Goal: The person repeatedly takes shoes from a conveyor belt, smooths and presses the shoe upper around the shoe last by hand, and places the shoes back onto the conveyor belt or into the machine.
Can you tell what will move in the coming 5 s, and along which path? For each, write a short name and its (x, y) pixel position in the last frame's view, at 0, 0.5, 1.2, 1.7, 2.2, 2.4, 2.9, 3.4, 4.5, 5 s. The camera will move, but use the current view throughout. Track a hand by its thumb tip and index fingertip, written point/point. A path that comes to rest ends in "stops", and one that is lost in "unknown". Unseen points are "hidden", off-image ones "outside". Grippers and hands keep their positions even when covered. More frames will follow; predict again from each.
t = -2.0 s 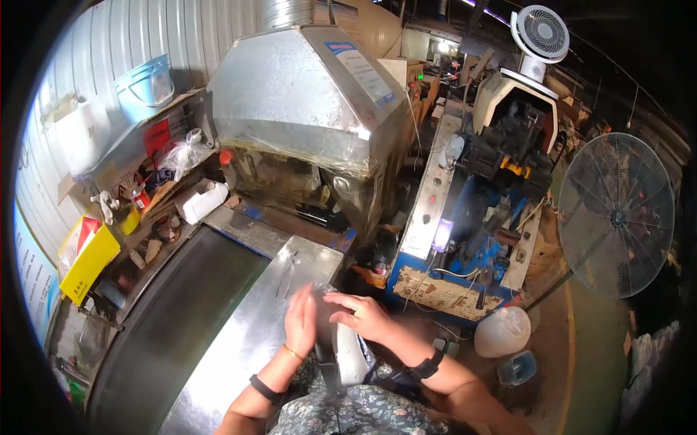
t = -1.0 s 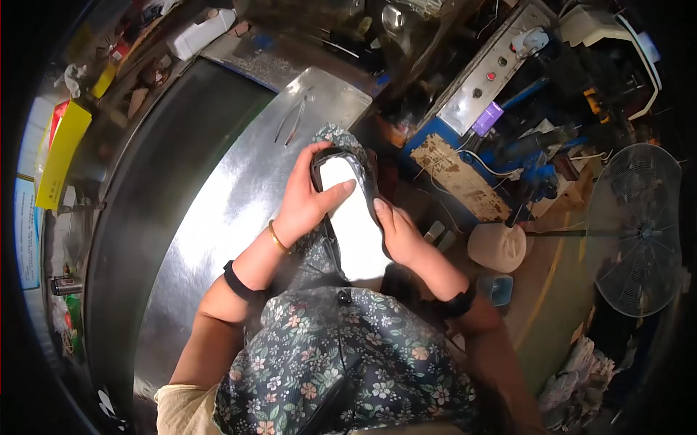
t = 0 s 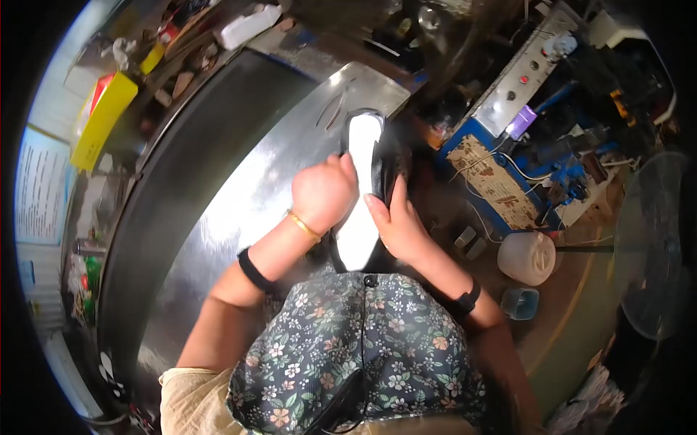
black shoe on a last with white insole: (363, 190) (379, 195) (383, 198) (378, 199) (379, 203) (397, 213) (416, 247) (372, 55) (359, 36) (359, 36)
black shoe on a last with white insole: (108, 372) (108, 372) (108, 372) (108, 372) (108, 372) (108, 372) (108, 372) (108, 372) (108, 372) (129, 239)
left hand: (350, 156)/(338, 166) (340, 162)/(354, 151) (404, 143)/(408, 132) (404, 142)/(411, 129) (407, 149)/(413, 133) (436, 188)/(441, 149) (343, 126)/(339, 112) (333, 133)/(324, 114) (261, 156)/(250, 135) (147, 250)/(151, 253)
right hand: (372, 198)/(394, 174) (379, 215)/(407, 182) (408, 141)/(400, 131) (415, 155)/(411, 126) (401, 180)/(416, 134) (454, 189)/(443, 139) (477, 239)/(456, 233) (381, 40)/(383, 36) (351, 185)/(346, 175) (345, 178)/(338, 167)

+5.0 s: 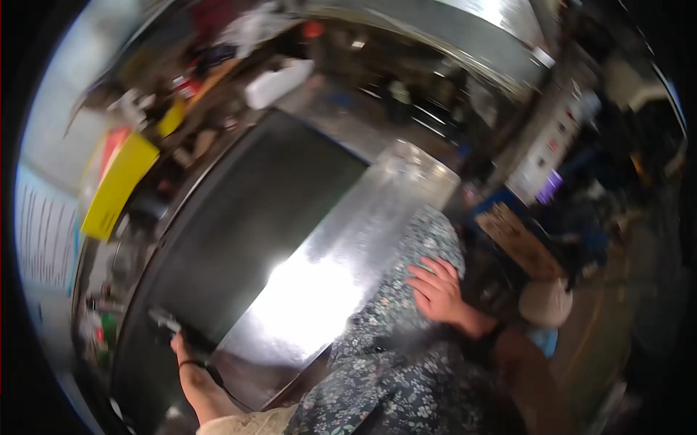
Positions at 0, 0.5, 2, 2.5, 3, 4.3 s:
black shoe on a last with white insole: (166, 324) (194, 299) (486, 309) (461, 307) (463, 310) (467, 329)
left hand: (179, 324)/(182, 326) (200, 307)/(207, 305) (491, 271)/(484, 236) (468, 279)/(459, 245) (469, 275)/(463, 243) (486, 273)/(483, 256)
right hand: (418, 290)/(412, 280) (418, 292)/(413, 284) (498, 291)/(487, 291) (471, 286)/(470, 272) (466, 308)/(475, 273) (510, 266)/(487, 249)

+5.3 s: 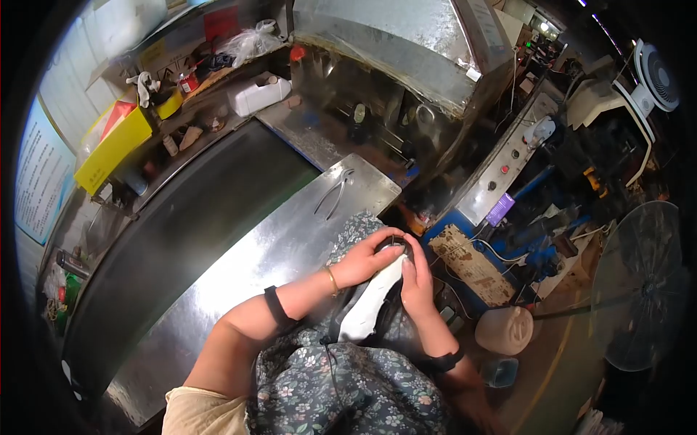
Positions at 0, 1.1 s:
black shoe on a last with white insole: (372, 294) (336, 160)
left hand: (399, 254)/(403, 237) (331, 226)/(325, 206)
right hand: (404, 262)/(407, 237) (370, 149)/(365, 146)

